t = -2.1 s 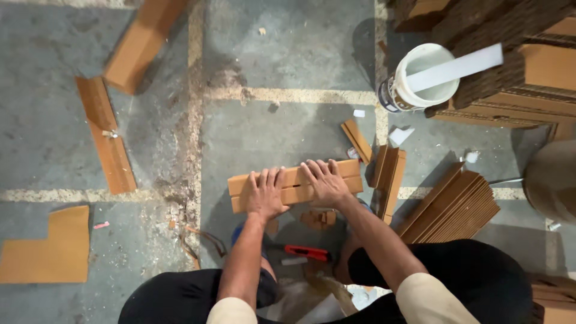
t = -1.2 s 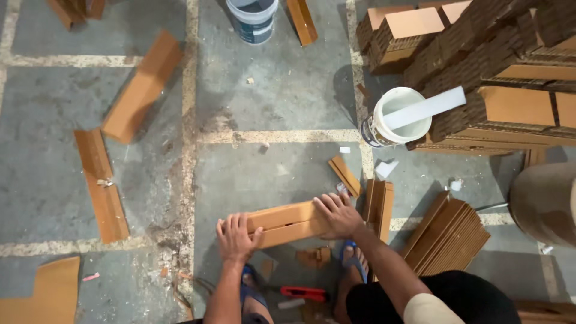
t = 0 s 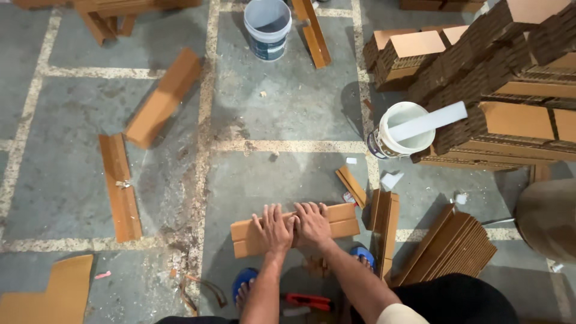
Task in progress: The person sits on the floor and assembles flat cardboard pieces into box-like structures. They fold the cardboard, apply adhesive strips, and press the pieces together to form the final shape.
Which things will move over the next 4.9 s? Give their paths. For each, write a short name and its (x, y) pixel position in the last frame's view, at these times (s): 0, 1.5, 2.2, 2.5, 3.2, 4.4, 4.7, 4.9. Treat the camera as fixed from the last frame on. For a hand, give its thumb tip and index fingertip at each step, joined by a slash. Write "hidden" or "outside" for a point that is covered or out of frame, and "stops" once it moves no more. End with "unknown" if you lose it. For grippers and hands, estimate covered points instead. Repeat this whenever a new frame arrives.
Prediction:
left hand: (292, 217)/(277, 205) (282, 241)/(277, 229) (285, 236)/(278, 220) (286, 233)/(274, 211) (264, 256)/(263, 216) (240, 242)/(227, 241) (284, 232)/(274, 221) (284, 234)/(275, 223)
right hand: (296, 219)/(297, 205) (282, 228)/(285, 213) (291, 221)/(295, 205) (300, 238)/(306, 207) (333, 238)/(332, 201) (341, 216)/(353, 208) (292, 230)/(297, 214) (293, 227)/(297, 214)

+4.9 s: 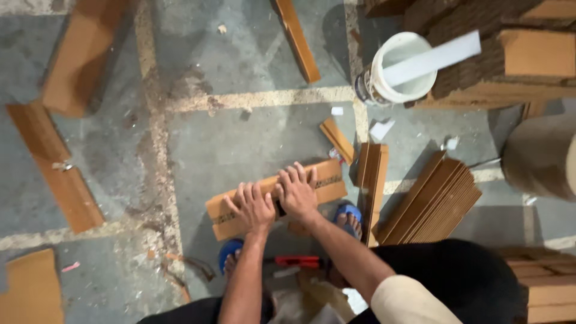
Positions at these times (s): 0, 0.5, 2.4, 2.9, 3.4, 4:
honeycomb cardboard block with edge strips: (277, 198) (284, 193) outside outside outside outside
left hand: (269, 194)/(257, 183) (255, 186)/(236, 177) (414, 269)/(418, 209) unknown
right hand: (278, 187)/(281, 172) (300, 169)/(307, 152) outside outside outside (552, 315)/outside

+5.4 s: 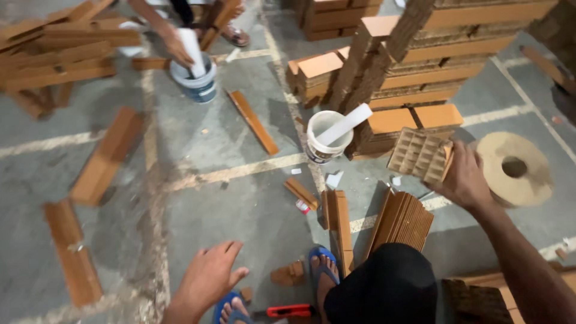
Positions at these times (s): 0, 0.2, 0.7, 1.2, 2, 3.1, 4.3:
notched honeycomb cardboard block: (423, 157) (367, 206) (255, 264) (257, 268) (258, 245) (266, 243) (258, 276)
glued folded cardboard strip: (253, 121) (253, 121) (253, 121) (253, 121) (253, 121) (256, 115) (211, 208)
left hand: (244, 273)/(240, 243) (233, 294)/(225, 265) (196, 293)/(179, 267) (208, 291)/(192, 278) (262, 232)/(246, 219) (266, 230)/(249, 217) (261, 270)/(256, 268)
right hand: (423, 184)/(451, 141) (375, 239)/(379, 178) (241, 302)/(225, 256) (278, 270)/(262, 242) (275, 169)/(283, 159) (258, 138)/(273, 131) (263, 296)/(264, 282)

